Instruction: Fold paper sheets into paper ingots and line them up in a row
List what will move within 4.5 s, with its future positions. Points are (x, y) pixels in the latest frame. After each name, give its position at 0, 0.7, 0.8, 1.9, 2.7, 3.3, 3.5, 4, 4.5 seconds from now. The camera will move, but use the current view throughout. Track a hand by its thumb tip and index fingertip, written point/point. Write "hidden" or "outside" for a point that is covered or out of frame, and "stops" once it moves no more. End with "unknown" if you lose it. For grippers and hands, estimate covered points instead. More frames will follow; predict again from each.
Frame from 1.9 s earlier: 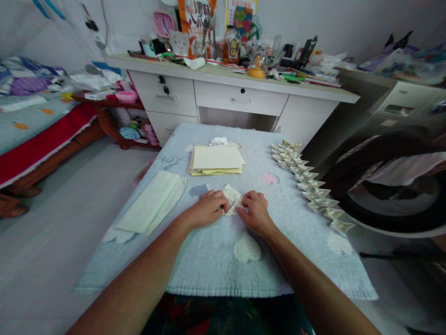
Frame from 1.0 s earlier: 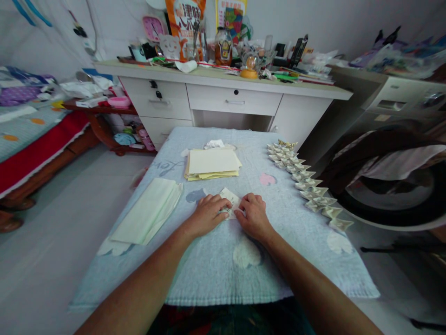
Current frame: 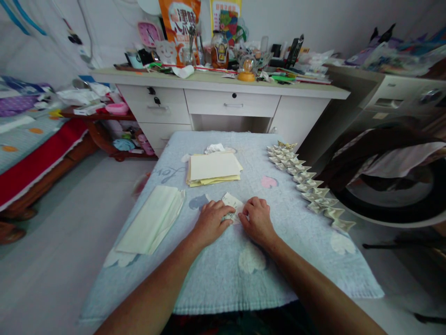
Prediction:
cream paper sheet with handwriting: (233, 206) (233, 205) (233, 206) (233, 206) (234, 208) (234, 207) (237, 202) (236, 217) (233, 220)
left hand: (231, 221)/(236, 212) (233, 222)/(237, 213) (233, 222)/(237, 213) (225, 224)/(238, 213) (225, 223)/(236, 218) (230, 213)/(226, 209) (230, 208)/(226, 209) (232, 209)/(226, 200) (229, 205)/(228, 203)
right hand: (241, 214)/(244, 216) (243, 214)/(244, 213) (243, 217)/(242, 214) (239, 220)/(244, 207) (243, 214)/(244, 201) (241, 211)/(244, 205) (241, 205)/(246, 194) (247, 200)/(247, 194) (245, 212)/(245, 212)

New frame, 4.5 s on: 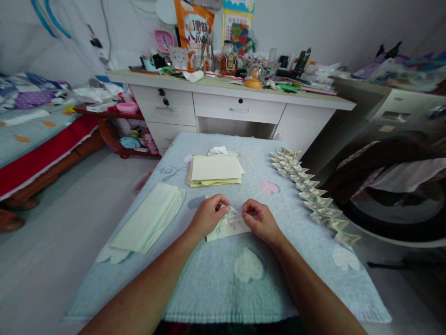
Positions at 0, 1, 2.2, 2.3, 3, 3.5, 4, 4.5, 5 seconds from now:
left hand: (229, 208)/(228, 207) (224, 222)/(228, 221) (224, 222)/(225, 224) (224, 222)/(226, 224) (222, 219)/(217, 222) (220, 219)/(213, 221) (216, 219)/(217, 214) (228, 219)/(225, 223) (229, 221)/(224, 222)
right hand: (244, 216)/(245, 216) (235, 233)/(233, 217) (238, 221)/(234, 222) (238, 220)/(236, 222) (239, 215)/(242, 216) (239, 213)/(246, 218) (241, 213)/(247, 217) (245, 212)/(250, 214) (236, 217)/(231, 216)

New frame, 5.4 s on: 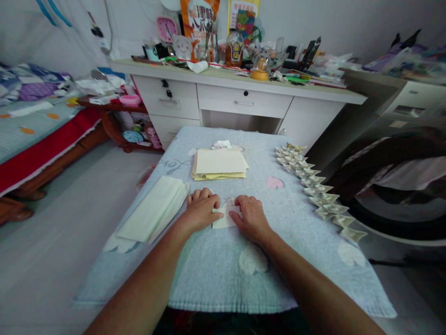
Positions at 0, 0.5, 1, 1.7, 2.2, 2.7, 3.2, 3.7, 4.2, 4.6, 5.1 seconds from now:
cream paper sheet with handwriting: (226, 215) (230, 214) (232, 214) (234, 212) (238, 201) (237, 198) (239, 204) (238, 206) (238, 206) (236, 203) (235, 202)
left hand: (220, 215)/(217, 209) (216, 217)/(217, 209) (212, 216)/(218, 209) (228, 215)/(230, 195) (231, 204)/(229, 202) (234, 202)/(230, 188) (225, 210)/(232, 207) (221, 214)/(226, 214) (229, 214)/(229, 218) (229, 210)/(225, 213) (227, 207)/(222, 212)
right hand: (231, 213)/(235, 207) (239, 212)/(245, 189) (256, 209)/(256, 189) (243, 214)/(243, 207) (248, 203)/(258, 183) (248, 206)/(247, 205) (257, 208)/(249, 203) (259, 211)/(249, 209) (252, 215)/(244, 210) (249, 208)/(247, 209) (252, 204)/(251, 206)

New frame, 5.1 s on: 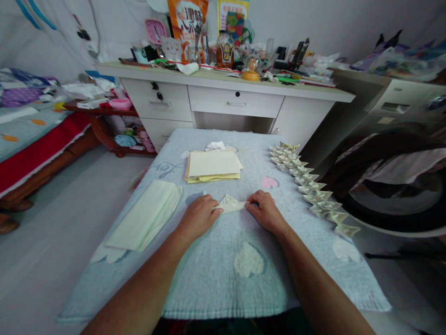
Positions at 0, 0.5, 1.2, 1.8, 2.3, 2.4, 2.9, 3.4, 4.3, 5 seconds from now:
left hand: (221, 209)/(217, 214) (220, 213)/(217, 215) (216, 209)/(212, 215) (213, 209)/(209, 215) (213, 209)/(210, 213) (213, 209)/(211, 213) (218, 212)/(227, 213) (225, 221)/(234, 216) (223, 215)/(228, 213) (220, 211)/(220, 212)
right hand: (247, 205)/(246, 207) (249, 208)/(247, 208) (246, 203)/(249, 208) (247, 203)/(248, 208) (247, 203)/(249, 208) (247, 203)/(249, 208) (247, 203)/(249, 207) (247, 202)/(249, 207) (236, 206)/(236, 207) (229, 209)/(236, 206)

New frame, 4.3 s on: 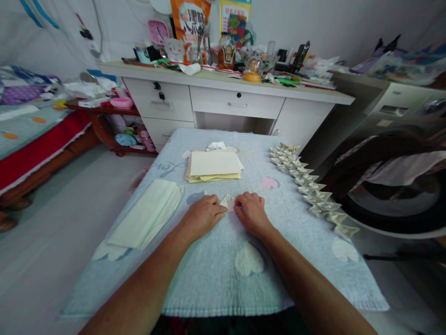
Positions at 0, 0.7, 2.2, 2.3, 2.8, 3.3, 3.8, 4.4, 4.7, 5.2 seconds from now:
cream paper sheet with handwriting: (228, 202) (227, 202) (229, 204) (229, 204) (226, 206) (224, 206) (231, 195) (236, 198) (241, 202) (237, 212)
left hand: (224, 214)/(229, 213) (221, 211)/(221, 212) (212, 212)/(218, 210) (213, 213)/(221, 210) (213, 212)/(211, 213) (219, 218)/(214, 203) (237, 210)/(229, 193) (237, 210)/(232, 195) (235, 213)/(234, 193) (234, 212)/(238, 192)
right hand: (236, 206)/(236, 207) (230, 209)/(236, 206) (246, 207)/(245, 198) (239, 212)/(237, 201) (236, 213)/(232, 204) (238, 206)/(235, 205) (238, 207)/(235, 208) (239, 213)/(240, 208) (244, 209)/(243, 206) (240, 214)/(240, 207)

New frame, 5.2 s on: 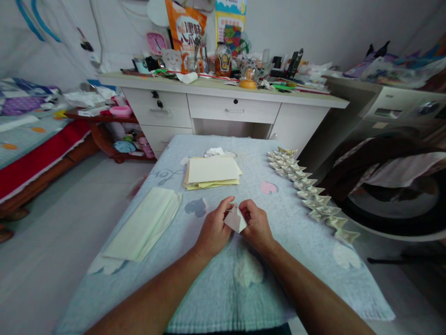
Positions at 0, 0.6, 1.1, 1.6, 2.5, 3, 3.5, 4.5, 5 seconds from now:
cream paper sheet with handwriting: (236, 220) (237, 218) (240, 223) (241, 223) (243, 228) (248, 233) (245, 236) (243, 234) (240, 227)
left hand: (232, 219)/(236, 199) (233, 220)/(238, 201) (231, 207)/(235, 210) (232, 210)/(234, 213) (234, 214)/(234, 215) (236, 222)/(236, 218) (235, 220)/(235, 217) (233, 218)/(232, 218) (231, 213)/(232, 215)

